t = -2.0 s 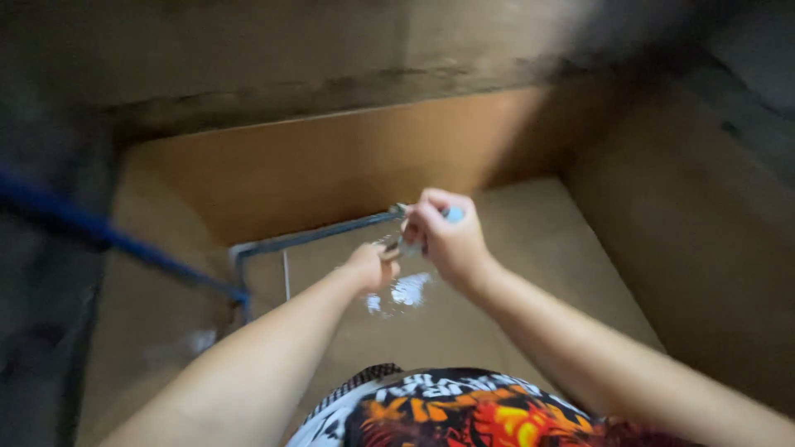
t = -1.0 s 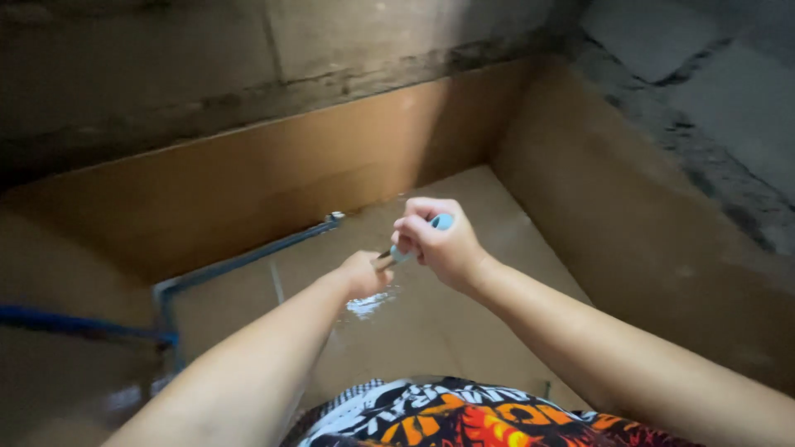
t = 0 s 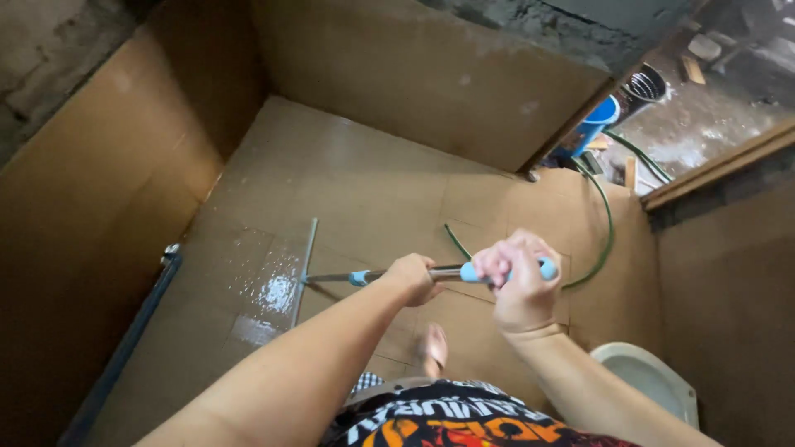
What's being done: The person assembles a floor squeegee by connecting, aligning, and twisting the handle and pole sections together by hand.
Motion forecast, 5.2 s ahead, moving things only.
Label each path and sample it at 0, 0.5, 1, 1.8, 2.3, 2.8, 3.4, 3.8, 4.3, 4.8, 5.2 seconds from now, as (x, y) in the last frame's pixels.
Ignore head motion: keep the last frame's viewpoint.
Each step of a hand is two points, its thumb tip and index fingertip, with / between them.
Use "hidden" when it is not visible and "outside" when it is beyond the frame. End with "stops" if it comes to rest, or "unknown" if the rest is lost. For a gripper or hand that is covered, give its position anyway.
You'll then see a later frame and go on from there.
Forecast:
floor squeegee with metal pole and light blue grip: (404, 276) (293, 241) (380, 180) (349, 174) (250, 232) (131, 297) (101, 316) (168, 256) (414, 250) (478, 310) (419, 293)
left hand: (439, 291)/(431, 278) (346, 257)/(333, 227) (398, 183)/(389, 175) (372, 164)/(368, 168) (288, 219)/(281, 220) (200, 243)/(199, 256) (143, 263)/(153, 269) (197, 203)/(202, 206) (456, 233)/(448, 236) (524, 319)/(510, 318) (449, 291)/(443, 294)
right hand: (510, 246)/(513, 269) (352, 210)/(354, 228) (406, 131)/(416, 145) (350, 132)/(364, 151) (232, 191)/(245, 216) (55, 214)/(84, 239) outside/(6, 281) (55, 204)/(111, 231) (503, 126)/(502, 180) (616, 274)/(595, 305) (516, 245)/(504, 274)

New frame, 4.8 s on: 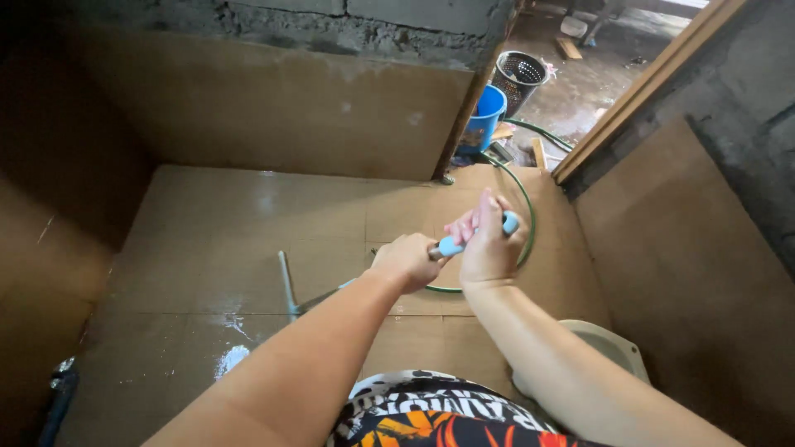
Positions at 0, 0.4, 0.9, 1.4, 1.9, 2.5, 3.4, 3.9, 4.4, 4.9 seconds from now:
floor squeegee with metal pole and light blue grip: (400, 262) (349, 264) (255, 308) (253, 274) (265, 284) (252, 245) (183, 280) (282, 182) (316, 201) (209, 200)
left hand: (446, 261)/(437, 266) (383, 261)/(380, 265) (299, 302)/(300, 303) (305, 267)/(300, 273) (316, 286)/(314, 283) (315, 237)/(307, 241) (240, 277)/(233, 281) (339, 191)/(335, 181) (358, 180)/(358, 186) (226, 171)/(236, 181)
right hand: (489, 192)/(482, 223) (405, 192)/(404, 220) (311, 236)/(310, 259) (303, 189)/(298, 213) (319, 219)/(315, 238) (334, 148)/(334, 175) (217, 215)/(218, 236) (279, 120)/(294, 152) (285, 150)/(301, 160) (160, 160)/(184, 172)

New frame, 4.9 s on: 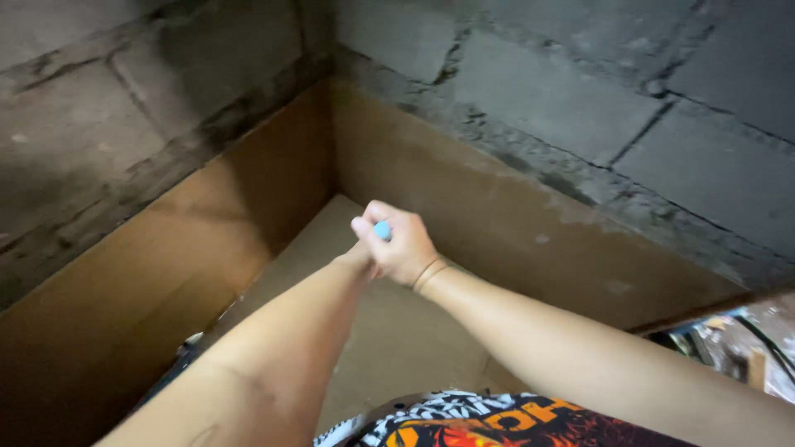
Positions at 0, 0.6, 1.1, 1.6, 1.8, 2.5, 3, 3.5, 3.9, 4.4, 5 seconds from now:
floor squeegee with metal pole and light blue grip: (369, 255) (256, 254) (272, 314) (422, 386) outside (330, 438) (294, 405) (249, 400) (373, 443) outside (279, 385)
left hand: (390, 222)/(394, 234) (311, 254)/(311, 251) (329, 317)/(333, 304) (488, 401)/(470, 389) outside outside (357, 432)/(364, 419) (302, 429)/(308, 416) outside outside (319, 366)/(312, 362)
right hand: (355, 223)/(368, 239) (270, 181)/(274, 205) (307, 274)/(303, 297) (558, 339)/(546, 365) outside outside (354, 441)/(329, 436) (285, 436)/(277, 436) outside outside (330, 330)/(326, 357)

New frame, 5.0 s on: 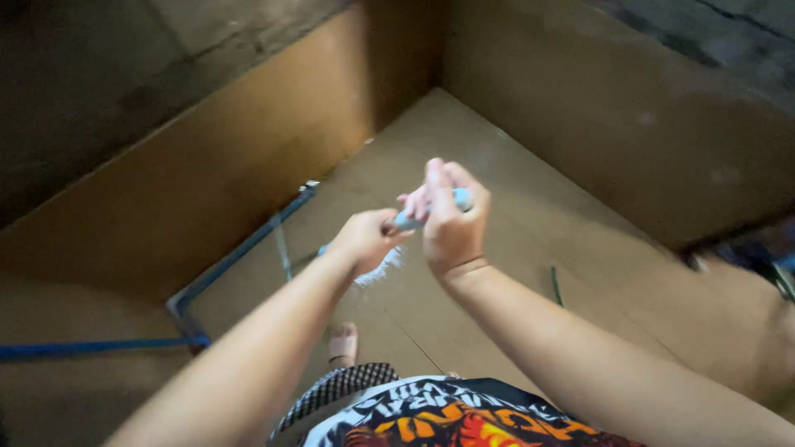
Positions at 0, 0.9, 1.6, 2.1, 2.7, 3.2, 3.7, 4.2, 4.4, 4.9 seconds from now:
floor squeegee with metal pole and light blue grip: (366, 235) (355, 140) (479, 218) (395, 190) (517, 183) (429, 177) (390, 151) (288, 237) (337, 183) (472, 183)
left hand: (398, 235)/(391, 232) (398, 145)/(391, 151) (523, 256)/(527, 243) (425, 225)/(412, 218) (554, 215)/(542, 205) (458, 196)/(452, 191) (419, 155)/(412, 158) (320, 237)/(316, 238) (368, 193)/(359, 201) (512, 205)/(496, 196)
right hand: (433, 165)/(425, 195) (361, 26)/(367, 58) (632, 146)/(600, 176) (472, 155)/(458, 182) (659, 125)/(642, 151) (517, 114)/(505, 133) (464, 5)/(466, 37) (281, 174)/(280, 177) (340, 106)/(331, 92) (585, 95)/(602, 75)

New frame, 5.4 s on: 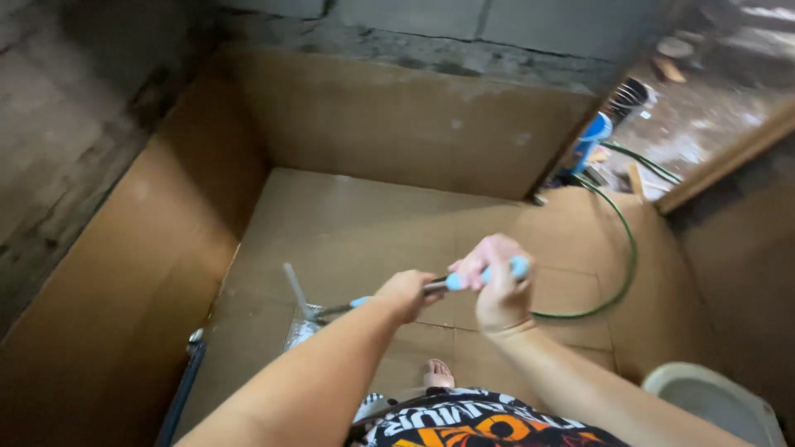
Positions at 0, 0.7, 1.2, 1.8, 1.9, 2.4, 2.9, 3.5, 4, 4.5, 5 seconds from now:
floor squeegee with metal pole and light blue grip: (400, 294) (359, 253) (446, 201) (382, 157) (368, 161) (298, 224) (310, 320) (472, 403) (314, 388) (388, 378) (365, 410)
left hand: (439, 298)/(435, 292) (405, 235)/(396, 229) (443, 193)/(464, 197) (393, 148)/(401, 131) (395, 154)/(398, 146) (337, 215)/(328, 230) (356, 297)/(345, 297) (537, 406)/(525, 401) (356, 381)/(353, 380) (451, 370)/(437, 365) (424, 413)/(411, 402)
right hand: (484, 247)/(476, 267) (441, 175)/(434, 198) (459, 165)/(465, 186) (381, 111)/(393, 129) (366, 111)/(377, 129) (306, 145)/(325, 170) (338, 246)/(343, 273) (596, 392)/(586, 420) (366, 349)/(361, 365) (487, 315)/(475, 335) (451, 375)/(454, 371)

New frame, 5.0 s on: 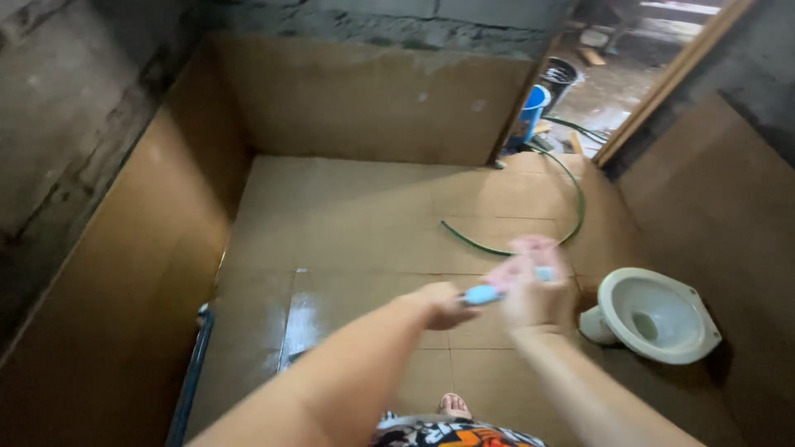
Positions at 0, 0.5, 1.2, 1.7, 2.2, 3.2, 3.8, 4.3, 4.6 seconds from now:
floor squeegee with metal pole and light blue grip: (429, 310) (392, 260) (317, 301) (252, 362) (365, 227) (436, 217) (309, 198) (297, 209) (371, 204)
left hand: (473, 321)/(457, 318) (433, 263)/(417, 268) (356, 295)/(349, 300) (281, 340)/(279, 358) (383, 215)/(384, 222) (467, 228)/(456, 227) (343, 206)/(335, 210) (335, 217)/(326, 216) (406, 214)/(398, 210)
right hand: (518, 246)/(519, 244) (470, 164)/(472, 153) (358, 243)/(349, 231) (220, 310)/(213, 303) (377, 173)/(371, 163) (494, 172)/(497, 167) (351, 145)/(350, 140) (344, 162)/(343, 153) (438, 135)/(450, 132)

